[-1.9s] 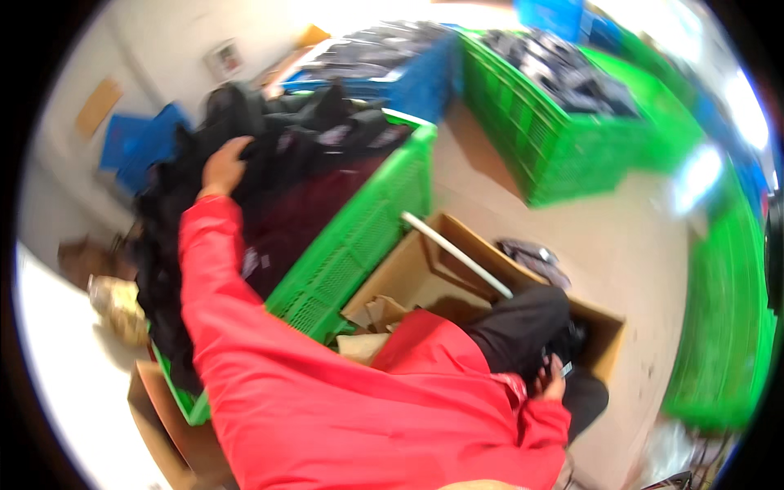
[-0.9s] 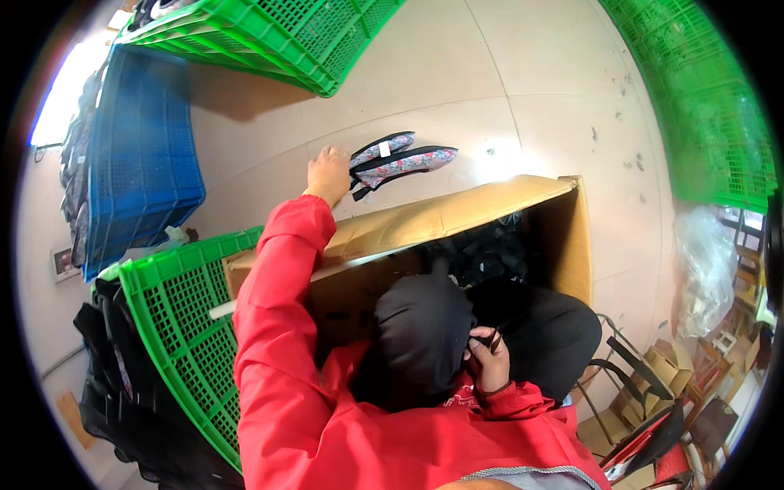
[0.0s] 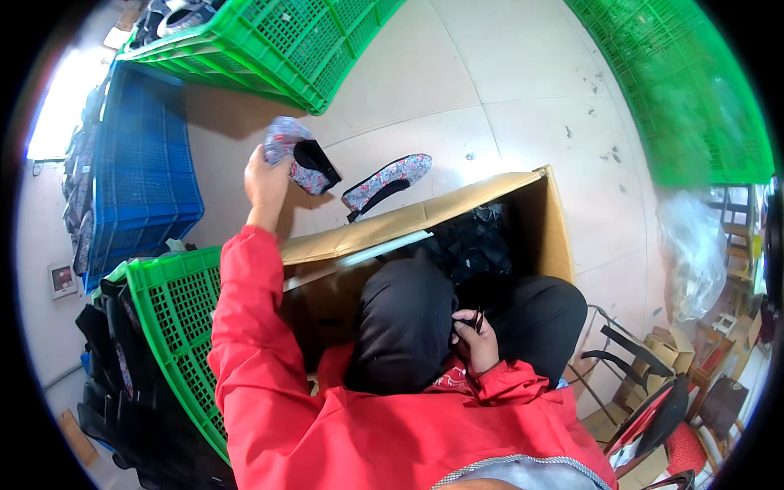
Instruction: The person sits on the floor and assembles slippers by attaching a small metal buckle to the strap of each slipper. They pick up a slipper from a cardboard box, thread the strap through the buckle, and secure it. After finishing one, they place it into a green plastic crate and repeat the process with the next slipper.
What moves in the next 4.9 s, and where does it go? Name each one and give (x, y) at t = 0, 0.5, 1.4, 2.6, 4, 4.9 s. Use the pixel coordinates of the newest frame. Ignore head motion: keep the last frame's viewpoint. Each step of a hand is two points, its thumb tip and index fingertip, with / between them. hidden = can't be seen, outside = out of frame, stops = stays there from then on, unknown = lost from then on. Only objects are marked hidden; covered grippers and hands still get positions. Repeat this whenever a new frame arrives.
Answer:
floral slipper with black outer fabric: (303, 157) (369, 346) (378, 418) (380, 433) (383, 416) (386, 413)
small metal thread snips: (473, 322) (477, 356) (449, 380) (452, 395) (433, 391) (435, 389)
left hand: (286, 159)/(276, 148) (309, 378)/(300, 351) (398, 408)/(411, 393) (428, 408)/(421, 401) (437, 377)/(430, 382) (438, 374)/(427, 382)
right hand: (458, 325)/(455, 316) (458, 366)/(456, 332) (423, 395)/(430, 368) (443, 401)/(450, 395) (439, 394)/(435, 393) (435, 390)/(437, 387)

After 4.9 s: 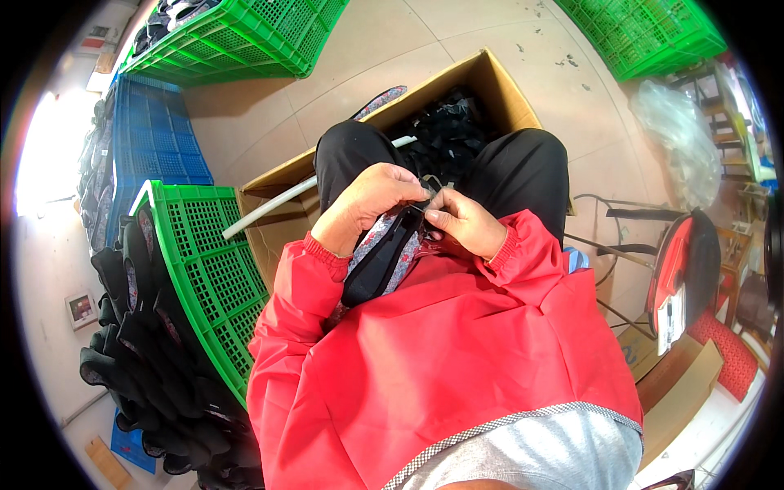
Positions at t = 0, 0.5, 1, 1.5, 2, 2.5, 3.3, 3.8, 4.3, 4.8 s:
floral slipper with black outer fabric: (383, 256) (386, 255) (391, 252) (397, 246) (388, 238) (389, 236) (391, 233) (382, 253) (394, 252) (393, 251)
small metal thread snips: (428, 216) (437, 214) (432, 219) (426, 228) (415, 234) (409, 228) (408, 232) (436, 213) (425, 214) (419, 213)
left hand: (424, 192)/(416, 201) (424, 180)/(420, 189) (391, 224)/(398, 216) (396, 236)/(401, 225) (394, 243)/(392, 240) (394, 245)/(394, 236) (392, 239)/(390, 238) (363, 166)/(366, 147) (393, 225)/(384, 220) (393, 224)/(385, 219)
right hand: (427, 213)/(431, 217) (432, 206)/(436, 213) (439, 210)/(436, 218) (434, 219)/(431, 230) (419, 226)/(424, 239) (411, 224)/(411, 235) (414, 226)/(415, 237) (440, 210)/(438, 217) (423, 219)/(426, 213) (419, 217)/(425, 212)

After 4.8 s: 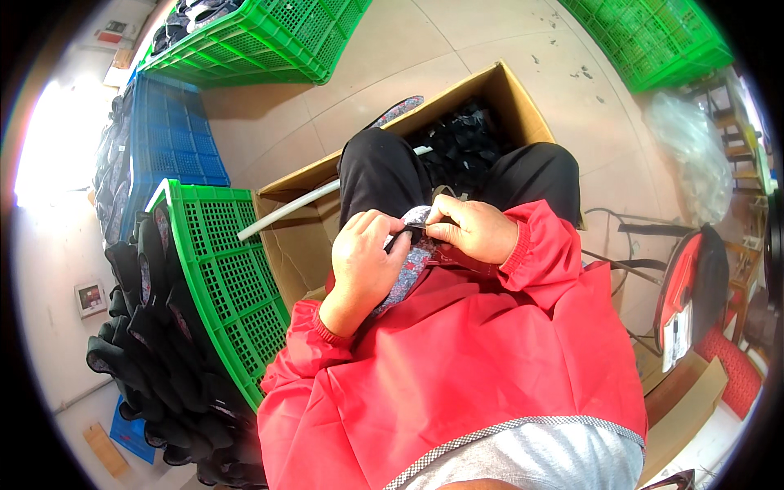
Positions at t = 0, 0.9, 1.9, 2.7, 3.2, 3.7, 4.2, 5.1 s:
floral slipper with black outer fabric: (403, 261) (392, 262) (407, 243) (411, 242) (431, 203) (430, 190) (425, 265) (360, 191)
small metal thread snips: (430, 224) (444, 202) (423, 222) (441, 196) (445, 152) (458, 137) (439, 221) (447, 213)
left hand: (404, 234)/(397, 229) (396, 225)/(415, 212) (398, 215)/(400, 206) (403, 216)/(403, 201) (423, 183)/(412, 169) (411, 190)/(411, 154) (416, 260)/(421, 257) (283, 190)/(312, 158)
right hand: (430, 229)/(436, 224) (454, 201)/(443, 203) (419, 229)/(427, 215) (442, 202)/(442, 200) (429, 179)/(441, 138) (447, 167)/(443, 149) (452, 251)/(441, 244) (432, 223)/(427, 219)

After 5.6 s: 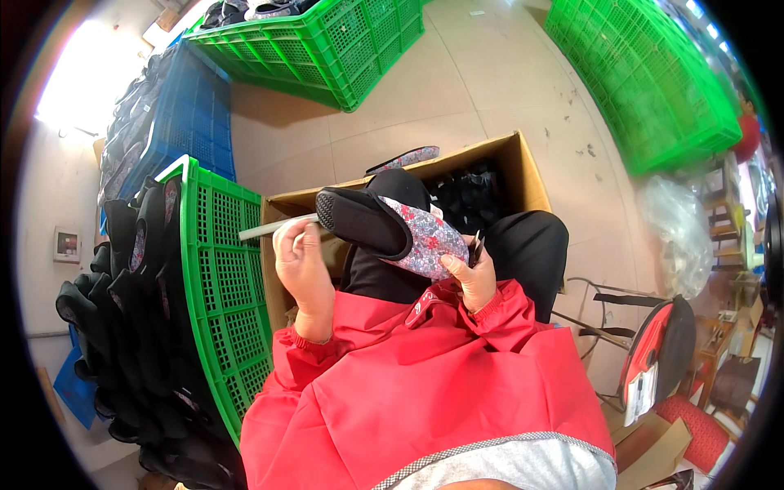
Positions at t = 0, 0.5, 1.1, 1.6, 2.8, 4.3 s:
floral slipper with black outer fabric: (392, 230) (401, 249) (402, 267) (405, 270) (411, 237) (479, 223)
small metal thread snips: (477, 249) (461, 247) (454, 247) (445, 254) (481, 232) (532, 229)
left hand: (319, 228)/(313, 225) (408, 246)/(406, 237) (430, 236)/(429, 234) (433, 236)/(426, 232) (398, 197)/(394, 181) (482, 261)/(503, 251)
right hand: (444, 259)/(451, 242) (435, 276)/(442, 253) (437, 284)/(439, 253) (443, 266)/(438, 249) (464, 237)/(453, 239) (517, 229)/(505, 240)

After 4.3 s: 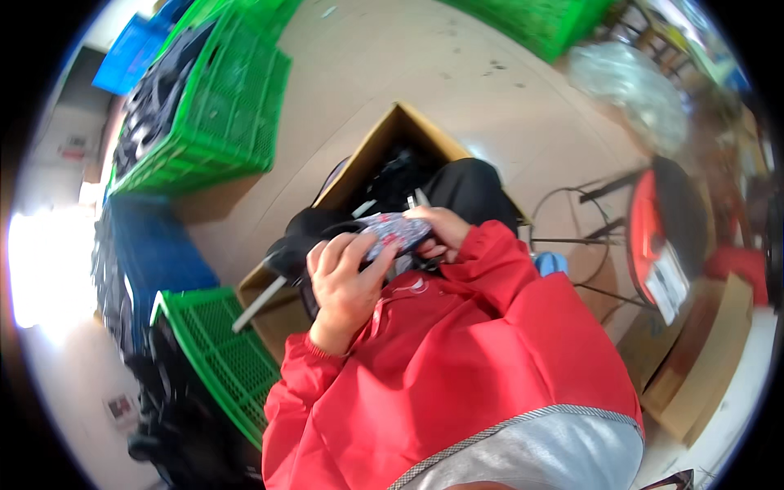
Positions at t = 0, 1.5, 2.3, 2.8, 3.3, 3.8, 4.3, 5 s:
floral slipper with black outer fabric: (358, 239) (319, 282) (323, 263) (362, 227) (346, 277) (340, 287) (331, 278) (321, 288)
small metal thread snips: (419, 202) (379, 236) (398, 213) (401, 197) (361, 276) (330, 285) (316, 243) (320, 272)
left hand: (379, 270)/(385, 252) (363, 290)/(357, 284) (326, 280)/(310, 266) (357, 227)/(363, 211) (339, 288)/(338, 287) (318, 293)/(311, 297) (324, 296)/(319, 294) (323, 313)/(317, 317)
right hand: (404, 213)/(400, 231) (373, 248)/(375, 262) (382, 232)/(372, 222) (403, 240)/(396, 209) (370, 304)/(355, 284) (325, 299)/(334, 289) (309, 266)/(311, 269) (307, 279)/(314, 272)

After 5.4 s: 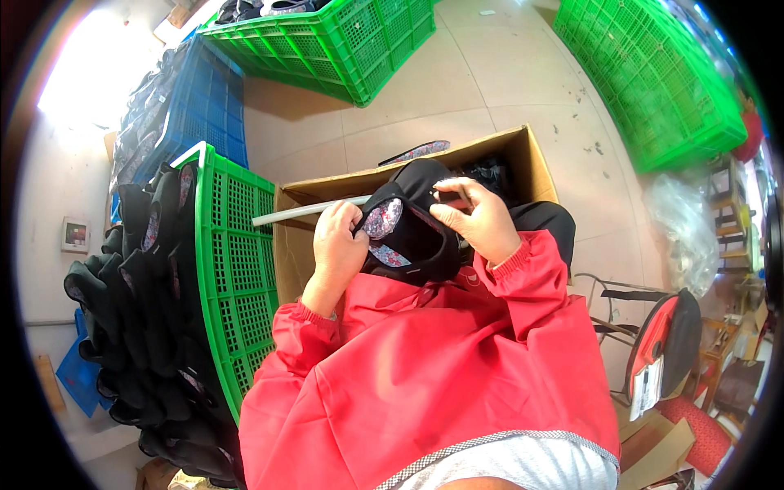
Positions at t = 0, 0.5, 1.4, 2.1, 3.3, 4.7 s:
floral slipper with black outer fabric: (405, 238) (411, 240) (420, 221) (402, 216) hidden hidden
floral slipper with black outer fabric: (415, 152) (415, 152) (415, 152) (415, 152) (415, 152) (393, 91)
small metal thread snips: (451, 197) (432, 220) (440, 216) (490, 187) (478, 214) (494, 205)
left hand: (356, 233)/(354, 224) (394, 239)/(397, 220) (387, 204)/(394, 185) (333, 205)/(337, 196) (156, 352)/(143, 371) (369, 92)/(358, 80)
right hand: (432, 213)/(437, 194) (423, 227)/(430, 214) (432, 229)/(437, 216) (477, 181)/(465, 187) (471, 212)/(464, 208) (476, 202)/(475, 194)

